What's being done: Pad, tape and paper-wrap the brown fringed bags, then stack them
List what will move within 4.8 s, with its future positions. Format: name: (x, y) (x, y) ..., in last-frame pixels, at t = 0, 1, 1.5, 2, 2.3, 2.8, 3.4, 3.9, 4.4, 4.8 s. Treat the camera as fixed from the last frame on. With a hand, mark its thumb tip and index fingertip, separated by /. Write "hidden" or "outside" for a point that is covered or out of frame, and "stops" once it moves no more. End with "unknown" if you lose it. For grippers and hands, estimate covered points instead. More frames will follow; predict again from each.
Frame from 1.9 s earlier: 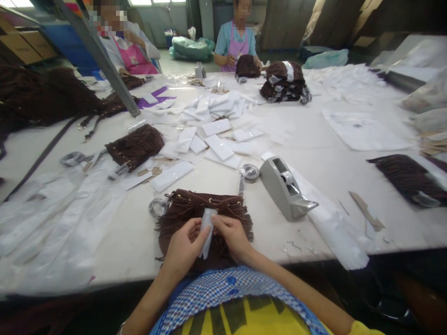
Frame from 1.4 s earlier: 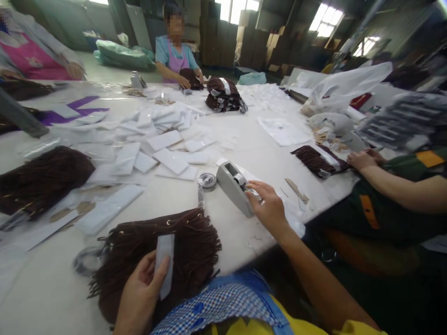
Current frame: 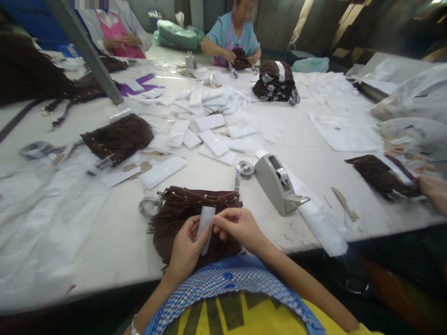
small white padding sleeve: (205, 229) (202, 232) (202, 228) (204, 226) (203, 223) (205, 223) (202, 223) (202, 226) (201, 222) (203, 219)
left hand: (212, 226)/(208, 219) (207, 230)/(206, 223) (208, 226)/(201, 219) (208, 229)/(200, 218) (207, 227)/(199, 219) (210, 227)/(202, 218) (210, 231)/(204, 217) (208, 232)/(202, 219) (209, 229)/(204, 216) (189, 242)/(192, 226)
right hand: (214, 218)/(214, 228) (212, 219)/(211, 229) (272, 208)/(266, 201) (303, 189)/(298, 194) (319, 198)/(314, 201) (272, 218)/(270, 222) (208, 228)/(212, 210) (214, 225)/(229, 227) (204, 223)/(212, 208) (233, 226)/(230, 219)

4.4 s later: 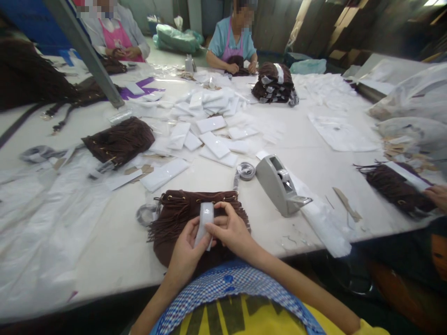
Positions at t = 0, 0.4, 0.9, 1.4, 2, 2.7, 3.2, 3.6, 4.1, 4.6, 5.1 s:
brown fringed bag: (199, 228) (199, 228) (208, 231) (203, 236) (198, 222) (206, 224) (203, 221) (207, 226) (208, 221) (206, 223) (210, 222)
small white padding sleeve: (205, 224) (206, 221) (206, 221) (210, 240) (209, 236) (205, 229) (215, 206) (212, 202) (210, 200) (217, 197) (209, 191)
coiled wrapped strap: (245, 171) (245, 171) (245, 171) (242, 167) (197, 191) hidden hidden hidden hidden hidden hidden
left hand: (213, 232)/(206, 218) (193, 245)/(195, 229) (180, 222)/(184, 209) (214, 212)/(216, 214) (214, 221)/(215, 216) (206, 198)/(200, 200) (209, 239)/(217, 219) (217, 238)/(221, 215) (183, 252)/(193, 238) (200, 262)/(210, 246) (199, 252)/(211, 237)
right hand: (207, 225)/(214, 210) (236, 229)/(233, 221) (244, 212)/(235, 206) (238, 166)/(247, 164) (207, 187)/(194, 180) (208, 210)/(216, 212) (220, 204)/(213, 187) (228, 207)/(220, 197) (247, 233)/(241, 228) (218, 246)/(222, 226) (229, 254)/(221, 237)

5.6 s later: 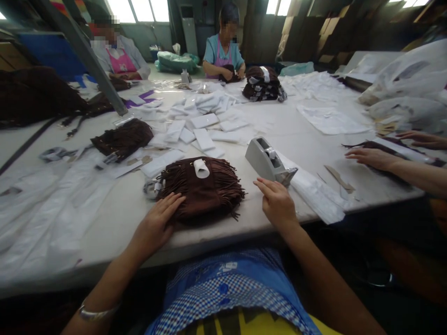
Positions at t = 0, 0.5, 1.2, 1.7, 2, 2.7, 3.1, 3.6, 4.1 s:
brown fringed bag: (200, 189) (197, 191) (202, 190) (199, 186) (196, 181) (193, 177) (194, 176) (197, 181) (199, 181)
left hand: (171, 219)/(184, 198) (185, 195)/(186, 192) (190, 210)/(195, 190) (195, 216)/(204, 212) (194, 202)/(203, 194) (190, 201)/(194, 188) (200, 205)/(203, 197) (204, 201)/(209, 191) (199, 219)/(210, 209)
right hand: (265, 195)/(251, 184) (212, 191)/(208, 184) (235, 183)/(228, 175) (220, 212)/(212, 207) (215, 226)/(206, 219) (219, 206)/(213, 202) (221, 194)/(225, 191) (212, 198)/(209, 203) (215, 198)/(215, 207)

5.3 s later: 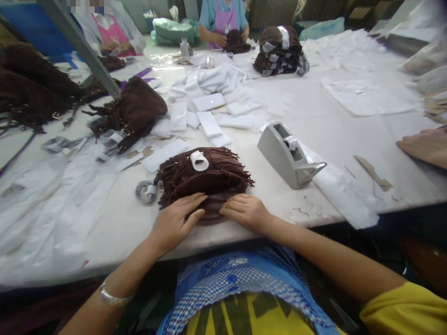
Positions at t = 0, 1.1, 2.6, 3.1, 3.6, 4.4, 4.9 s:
white rectangular foam pad: (210, 125) (210, 125) (210, 125) (208, 123) (218, 119) (199, 225) (202, 215)
left hand: (205, 212)/(210, 198) (204, 224)/(210, 215) (211, 228)/(225, 208) (208, 225)/(223, 211) (206, 220)/(220, 210) (191, 216)/(215, 201) (193, 215)/(217, 203)
right hand: (225, 212)/(217, 214) (216, 238)/(208, 211) (236, 181)/(230, 189) (204, 133)/(210, 129) (244, 133)/(238, 120) (226, 220)/(216, 216) (224, 209)/(222, 210)

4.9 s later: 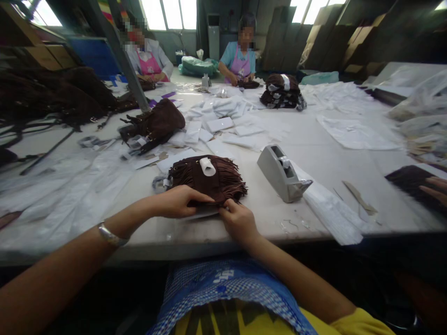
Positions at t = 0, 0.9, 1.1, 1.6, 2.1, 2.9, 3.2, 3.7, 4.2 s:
brown fringed bag: (207, 182) (199, 189) stops
long translucent paper strip: hidden hidden (329, 211) (323, 203) (327, 205) (320, 177) (236, 174) (208, 200) (203, 203)
left hand: (196, 210)/(217, 203) (201, 225)/(218, 212) (205, 225)/(219, 211) (205, 226)/(218, 212) (207, 225)/(219, 211) (215, 215)/(217, 206) (211, 205)/(210, 181) (202, 204)/(207, 190) (196, 205)/(205, 190)
right hand: (223, 210)/(220, 212) (304, 190)/(300, 185) (317, 192)/(323, 186) (315, 186)/(317, 183) (314, 184)/(315, 183) (318, 140)/(318, 132) (230, 183)/(226, 169) (234, 180)/(234, 190) (241, 174)/(242, 188)

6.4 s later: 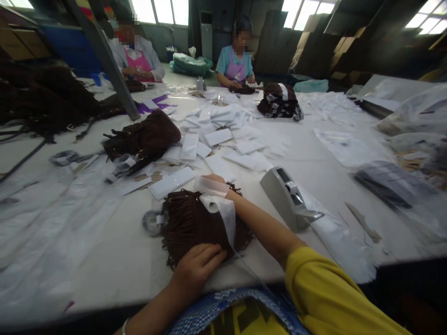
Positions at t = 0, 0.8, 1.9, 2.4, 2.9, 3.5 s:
brown fringed bag: (204, 229) (207, 237) (205, 235) (209, 237) (209, 241) (205, 238)
small white padding sleeve: (210, 203) (212, 203) (208, 218) (208, 221) stops
long translucent paper strip: (226, 214) (217, 228) (210, 226) (213, 229) (215, 230) (208, 229)
left hand: (216, 265)/(226, 256) (212, 224)/(225, 216) (208, 261)/(225, 248) (212, 269)/(225, 260) (215, 275)/(226, 265) (213, 270)/(224, 262)
right hand: (201, 189)/(201, 187) (204, 193)/(205, 191) (205, 189)/(205, 191) (218, 196)/(222, 201) (231, 217)/(229, 219) (223, 201)/(217, 185)

